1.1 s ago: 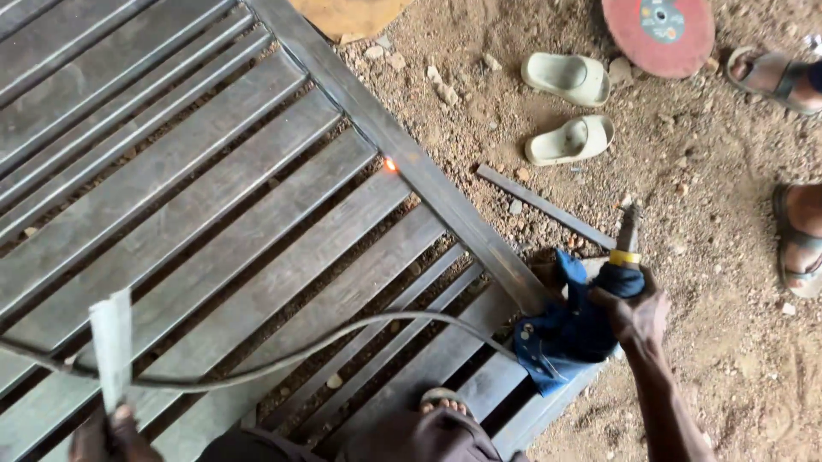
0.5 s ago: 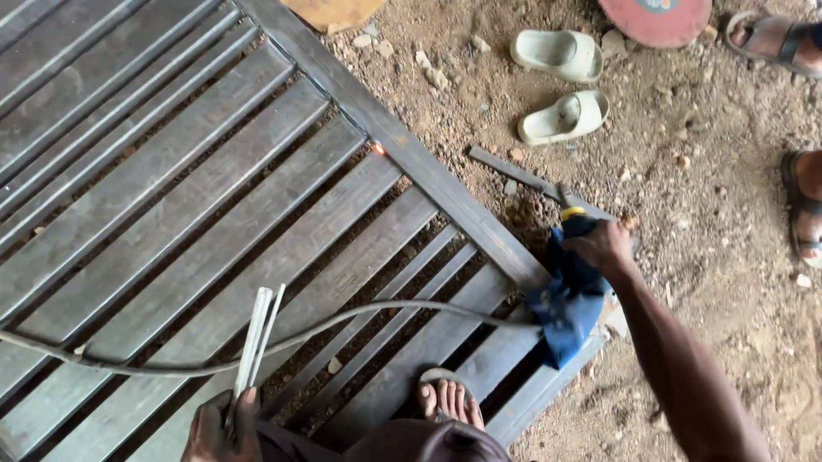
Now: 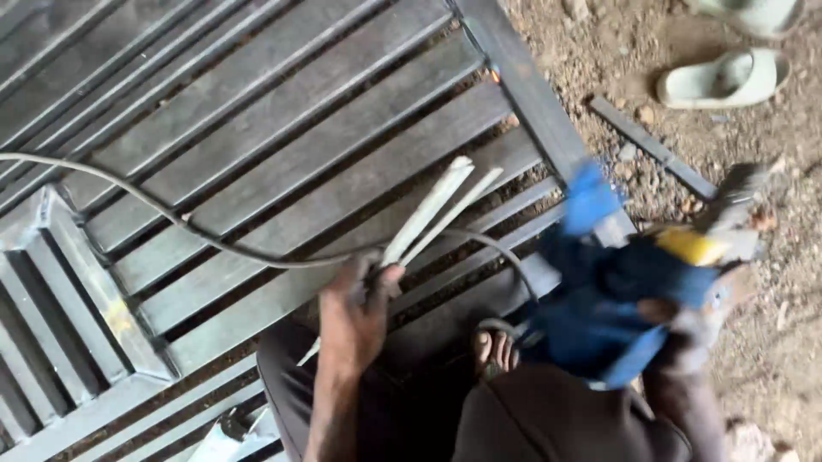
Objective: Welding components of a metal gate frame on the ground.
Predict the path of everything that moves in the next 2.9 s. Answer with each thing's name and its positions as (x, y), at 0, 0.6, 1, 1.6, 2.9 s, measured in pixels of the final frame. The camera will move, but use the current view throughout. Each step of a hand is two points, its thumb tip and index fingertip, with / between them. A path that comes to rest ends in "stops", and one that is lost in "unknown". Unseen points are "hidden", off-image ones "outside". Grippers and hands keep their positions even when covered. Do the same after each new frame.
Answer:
electrode holder wrapped in blue cloth: (661, 272) (484, 305) (422, 265) (571, 337) (544, 346)
bunch of welding rods: (405, 244) hidden hidden (415, 263) (388, 263)
left hand: (397, 267)/(382, 254) (636, 236)/(642, 225) (665, 229)/(670, 232) (428, 241)/(415, 223) (413, 266)/(412, 261)
right hand: (661, 310)/(662, 253) (519, 339)/(543, 310) (543, 386)/(551, 369) (594, 382)/(574, 356) (576, 396)/(567, 375)

